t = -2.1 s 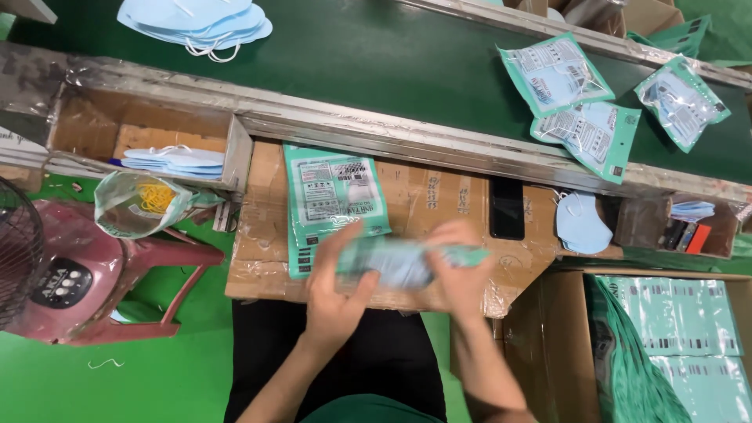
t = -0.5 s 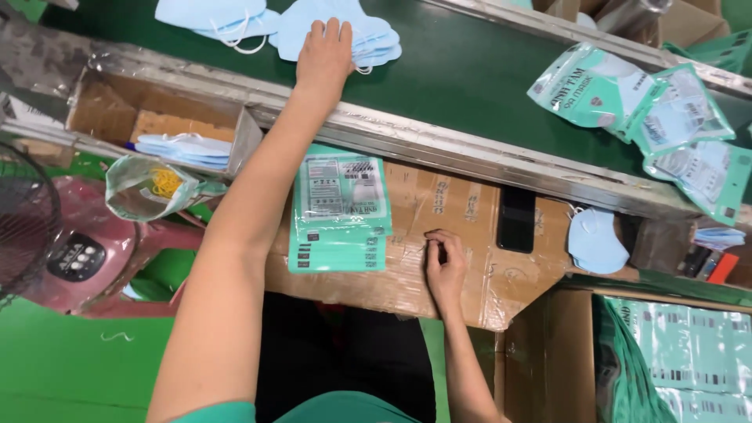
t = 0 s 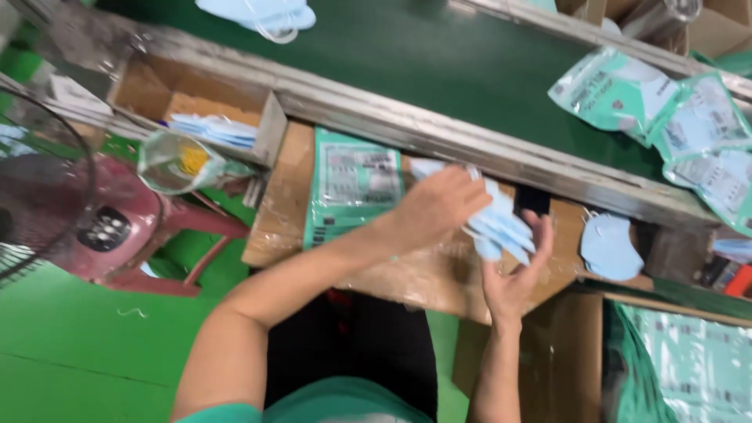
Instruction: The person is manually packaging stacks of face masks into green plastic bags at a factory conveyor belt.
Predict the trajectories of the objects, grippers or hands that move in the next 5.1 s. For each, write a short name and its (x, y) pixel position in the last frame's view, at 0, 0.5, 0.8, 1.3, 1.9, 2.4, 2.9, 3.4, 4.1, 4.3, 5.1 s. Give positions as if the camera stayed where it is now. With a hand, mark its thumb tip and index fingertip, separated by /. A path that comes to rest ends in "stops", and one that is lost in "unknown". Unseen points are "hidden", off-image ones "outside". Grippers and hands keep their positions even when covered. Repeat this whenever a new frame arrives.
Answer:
stack of blue face masks: (484, 214) (458, 259) (455, 268) (482, 254) (384, 235) (380, 241) (383, 253) (405, 250) (369, 244) (378, 216) (390, 261)
green plastic mask bag: (357, 176) (357, 176) (357, 176) (357, 176) (329, 181) (337, 183) (331, 191) (389, 172) (341, 189) (369, 208) (436, 251)
left hand: (462, 213)/(476, 199) (444, 277)/(432, 215) (443, 281)/(435, 220) (355, 233)/(363, 221) (340, 239)/(348, 227) (337, 236)/(347, 223) (356, 236)/(359, 229) (379, 256)/(372, 243) (355, 246)/(350, 228) (368, 262)/(363, 243) (346, 259)/(351, 249)
right hand: (486, 249)/(537, 223) (446, 268)/(491, 237) (436, 273)/(488, 237) (492, 257)/(485, 245) (404, 227)/(399, 210) (401, 235)/(396, 218) (396, 244)/(404, 226) (418, 242)/(427, 230) (387, 271)/(391, 250) (395, 267)/(391, 254) (439, 266)/(465, 241)

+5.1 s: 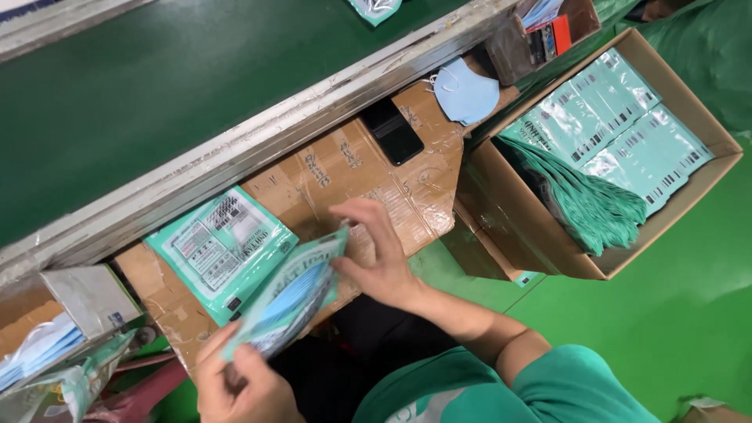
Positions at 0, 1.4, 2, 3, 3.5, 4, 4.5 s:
green plastic mask bag: (288, 295) (336, 90) hidden hidden hidden hidden hidden
left hand: (253, 334)/(249, 322) (227, 322)/(181, 306) (173, 278)/(151, 262) (194, 299)/(173, 285) (164, 296)/(146, 284) (161, 300)/(150, 284) (105, 138)/(96, 133)
right hand: (335, 257)/(331, 222) (331, 114)/(332, 89) (272, 229)/(260, 201) (275, 265)/(271, 216) (289, 199)/(272, 188) (256, 234)/(240, 228) (293, 205)/(278, 198)

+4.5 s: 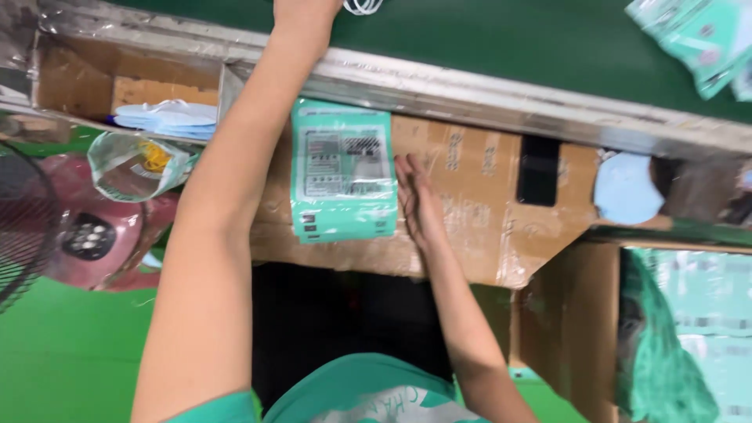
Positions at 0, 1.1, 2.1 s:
stack of blue face masks: (356, 5) (465, 219) (413, 214)
left hand: (346, 7)/outside (449, 231)/(442, 184) (338, 214)/(341, 199)
right hand: (422, 171)/(412, 155) (446, 232)/(489, 188) (436, 205)/(431, 185)

